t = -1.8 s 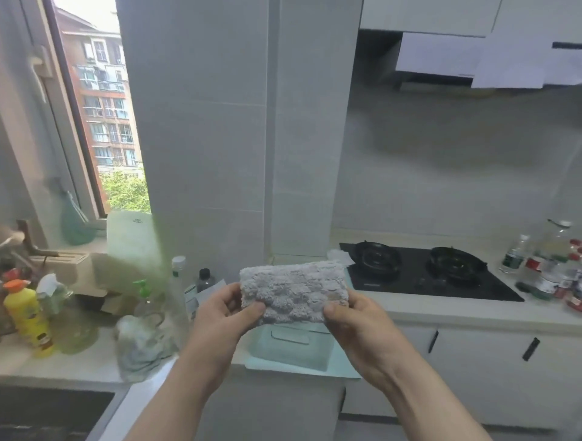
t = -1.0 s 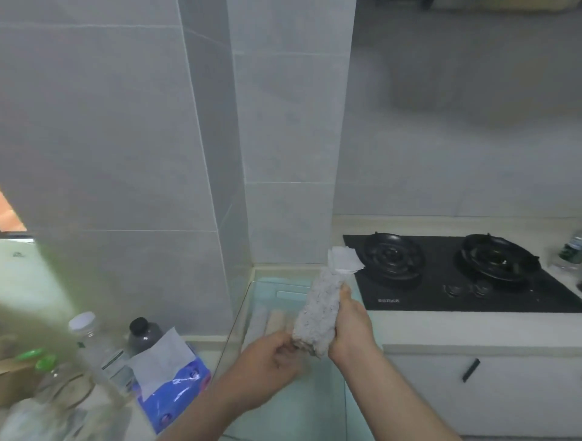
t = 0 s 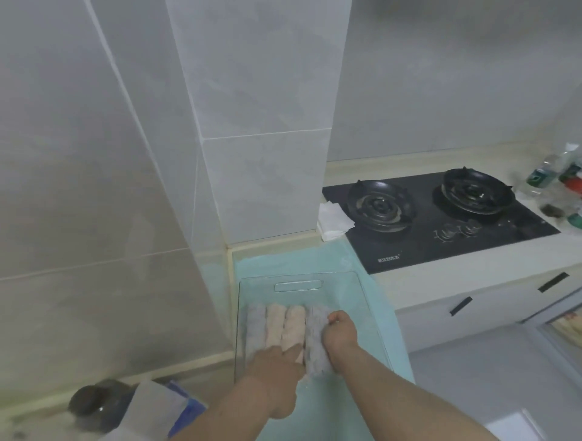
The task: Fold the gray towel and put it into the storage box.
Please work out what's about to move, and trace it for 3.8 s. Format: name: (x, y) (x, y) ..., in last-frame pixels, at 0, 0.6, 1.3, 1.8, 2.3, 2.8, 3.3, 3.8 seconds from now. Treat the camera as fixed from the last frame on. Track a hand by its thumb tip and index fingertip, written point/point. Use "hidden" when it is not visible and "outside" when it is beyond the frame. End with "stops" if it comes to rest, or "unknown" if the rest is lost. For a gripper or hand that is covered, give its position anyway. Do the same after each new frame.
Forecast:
gray textured towel: (316, 338) (309, 333) (311, 334) (320, 340) (322, 335) (352, 353) hidden hidden
left hand: (294, 388)/(306, 362) (287, 388)/(315, 357) (293, 392)/(319, 364) (308, 413)/(304, 393) (312, 406)/(312, 360) (322, 368)/(314, 348) unknown
right hand: (333, 333)/(325, 323) (320, 310)/(311, 323) (309, 305)/(297, 327) (316, 304)/(312, 323) (311, 308)/(316, 325) (354, 260)/(340, 267) outside unknown

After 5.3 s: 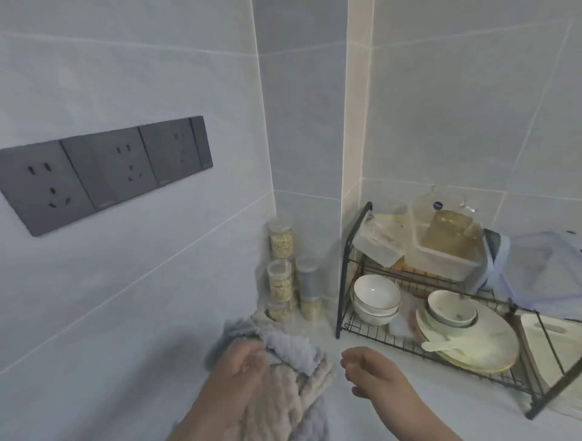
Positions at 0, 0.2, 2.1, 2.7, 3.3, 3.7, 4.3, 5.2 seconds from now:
gray textured towel: (284, 346) (283, 348) outside outside outside outside outside outside
left hand: (270, 357)/(272, 348) (256, 333)/(264, 318) outside (414, 397)/(416, 399) outside outside outside outside
right hand: (342, 369)/(337, 365) (303, 344)/(300, 343) outside outside outside outside outside outside

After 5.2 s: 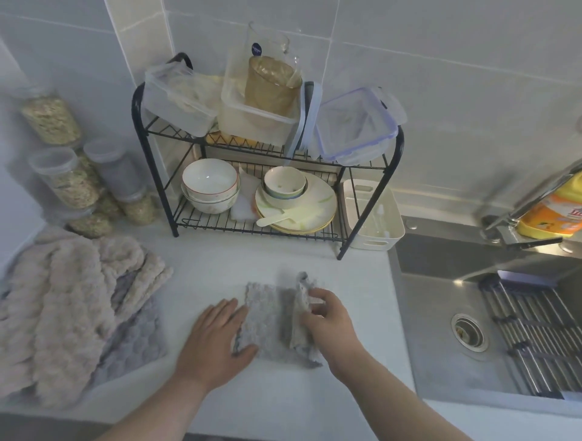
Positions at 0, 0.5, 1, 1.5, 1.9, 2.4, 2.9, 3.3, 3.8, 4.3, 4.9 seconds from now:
gray textured towel: (280, 323) (272, 311) (270, 325) (269, 326) (277, 351) (189, 403) (171, 417) (205, 364) (217, 393) outside hidden
left hand: (254, 347)/(243, 314) (247, 358)/(243, 321) (244, 331)/(248, 318) (241, 331)/(232, 311) (231, 308)/(248, 301) (154, 388)/(198, 345) (120, 369)/(145, 347) (145, 361)/(151, 342) outside/(187, 298) outside/(470, 421) unknown
right hand: (307, 314)/(307, 292) (252, 321)/(256, 310) (289, 336)/(285, 320) (292, 331)/(301, 327) (301, 345)/(286, 319) (227, 407)/(228, 364) outside/(224, 375) (265, 424)/(249, 345) outside/(297, 335) outside unknown

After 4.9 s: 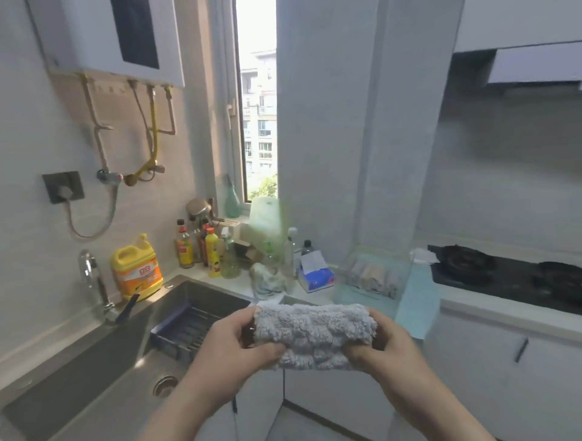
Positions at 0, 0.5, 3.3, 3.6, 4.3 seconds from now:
gray textured towel: (314, 336) (412, 284) (350, 278) (352, 289) (372, 253)
left hand: (282, 355)/(287, 320) (384, 295)/(391, 276) (351, 259)/(357, 258) (346, 250)/(345, 252) (342, 220)/(347, 223)
right hand: (346, 354)/(330, 316) (438, 299)/(431, 282) unknown

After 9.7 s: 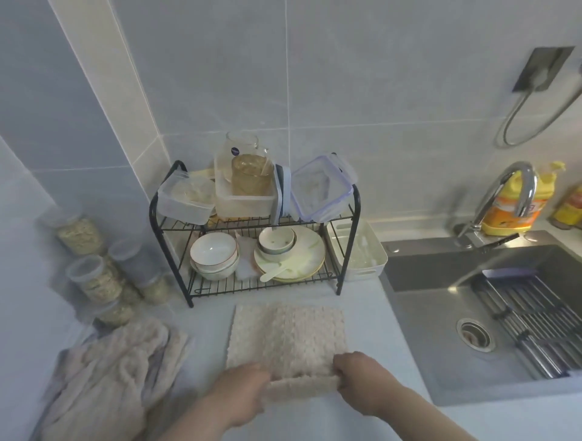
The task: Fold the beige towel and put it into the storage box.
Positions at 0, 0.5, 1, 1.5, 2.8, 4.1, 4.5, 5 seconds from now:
beige textured towel: (288, 346) (296, 370) (298, 373) (296, 366) (302, 397) (300, 363) (305, 373) (302, 373)
left hand: (266, 402)/(270, 385) (273, 419)/(262, 408) (245, 329)/(248, 328) (251, 308)/(250, 309) (263, 413)/(258, 416) (280, 406)/(269, 378) stops
right hand: (345, 381)/(343, 381) (338, 398)/(348, 387) (335, 322)/(328, 313) (340, 306)/(338, 305) (355, 405)/(358, 392) (300, 354)/(290, 339) (301, 352)/(291, 345) (291, 350)/(283, 347)

